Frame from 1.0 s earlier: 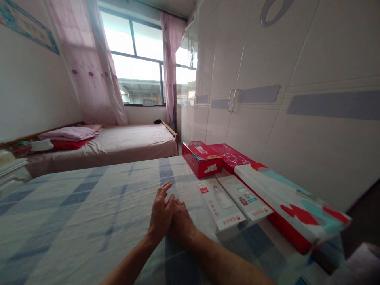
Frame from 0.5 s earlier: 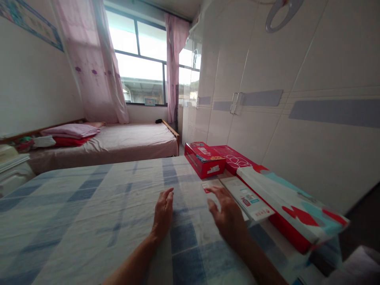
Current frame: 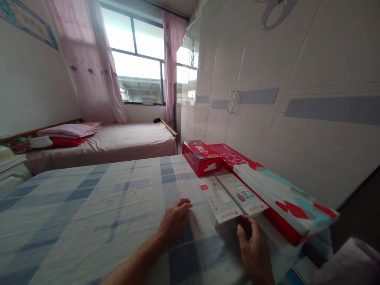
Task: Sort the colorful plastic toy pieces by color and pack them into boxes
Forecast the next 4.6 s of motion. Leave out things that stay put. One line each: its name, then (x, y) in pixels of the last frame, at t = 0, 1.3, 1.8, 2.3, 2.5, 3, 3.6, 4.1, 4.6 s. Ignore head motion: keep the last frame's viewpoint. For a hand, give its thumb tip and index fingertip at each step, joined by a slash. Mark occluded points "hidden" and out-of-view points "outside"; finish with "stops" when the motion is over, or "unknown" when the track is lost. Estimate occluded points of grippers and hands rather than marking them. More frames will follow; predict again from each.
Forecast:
white lid with light bulb picture: (218, 199) (200, 190) (123, 186) (139, 189) (138, 193) (135, 194) (108, 206) (100, 219) (111, 208)
small white box base: (224, 226) (197, 218) (98, 229) outside outside outside (94, 246) (88, 262) (93, 250)
teal plastic toy pieces: hidden hidden (100, 207) outside (11, 252) outside stops
left hand: (189, 211)/(196, 208) (177, 194)/(182, 193) (87, 208)/(121, 197) outside outside outside (82, 217)/(107, 206) (87, 219)/(99, 207) (101, 228)/(105, 211)
right hand: (240, 226)/(242, 217) (207, 203)/(209, 193) (137, 198)/(137, 198) (151, 199)/(152, 200) (150, 200)/(151, 201) (148, 201)/(149, 203) (125, 220)/(123, 227) (117, 233)/(118, 237) (121, 222)/(125, 209)

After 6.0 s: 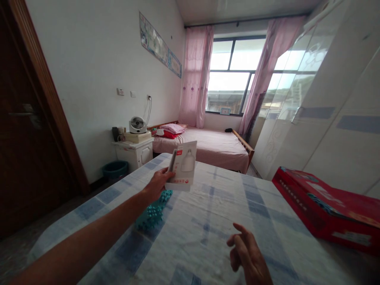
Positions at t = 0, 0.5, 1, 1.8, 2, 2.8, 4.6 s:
white lid with teal and pink print: hidden hidden hidden outside outside outside (239, 206)
left hand: (176, 174)/(177, 168) (174, 159)/(174, 163) (189, 168)/(188, 164) (224, 251)/(227, 245) (223, 252)/(227, 247) (221, 254)/(231, 250) unknown

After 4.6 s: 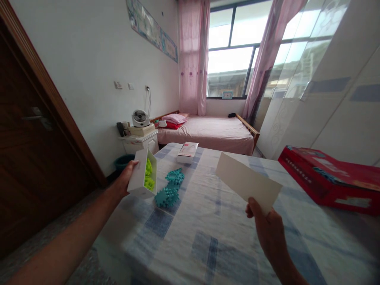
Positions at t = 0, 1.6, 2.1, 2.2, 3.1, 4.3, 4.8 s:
white lid with teal and pink print: (248, 182) hidden (214, 196) (214, 197) (215, 199) hidden hidden
small white box base: hidden (174, 174) (203, 206) (202, 203) (201, 214) hidden hidden
right hand: (251, 198)/(249, 211) (247, 206)/(243, 188) (234, 227)/(220, 198) (239, 227)/(220, 198) (231, 221)/(212, 205) unknown

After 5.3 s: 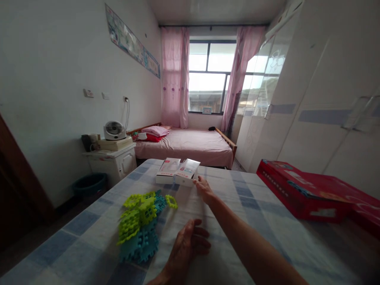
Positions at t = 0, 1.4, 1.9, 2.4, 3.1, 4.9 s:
white, teal and red patterned lid: hidden hidden hidden hidden (314, 186) (241, 202)
left hand: (193, 219)/(201, 221) (198, 225)/(200, 223) (199, 227)/(201, 224) (201, 230)/(201, 225) (201, 228)/(203, 227) (195, 238)/(201, 220)

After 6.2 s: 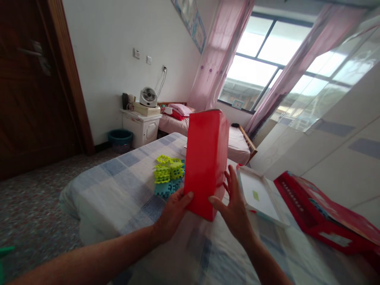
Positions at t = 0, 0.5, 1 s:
long red box base: (206, 164) (192, 156) (193, 139)
left hand: (195, 192)/(201, 184) (178, 177)/(185, 170) (171, 164)/(179, 157)
right hand: (210, 195)/(232, 167) (207, 197)/(224, 171) (240, 194)/(249, 179)

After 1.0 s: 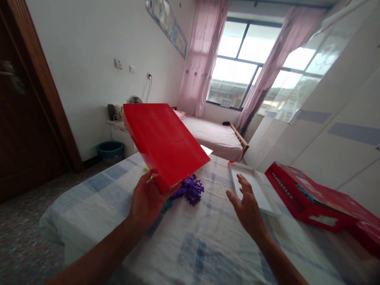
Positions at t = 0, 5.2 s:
white, teal and red patterned lid: (254, 188) (239, 166)
long red box base: (165, 145) (236, 190)
left hand: (155, 171)/(164, 163) (233, 175)/(231, 169)
right hand: (229, 191)/(236, 175) (244, 186)/(265, 184)

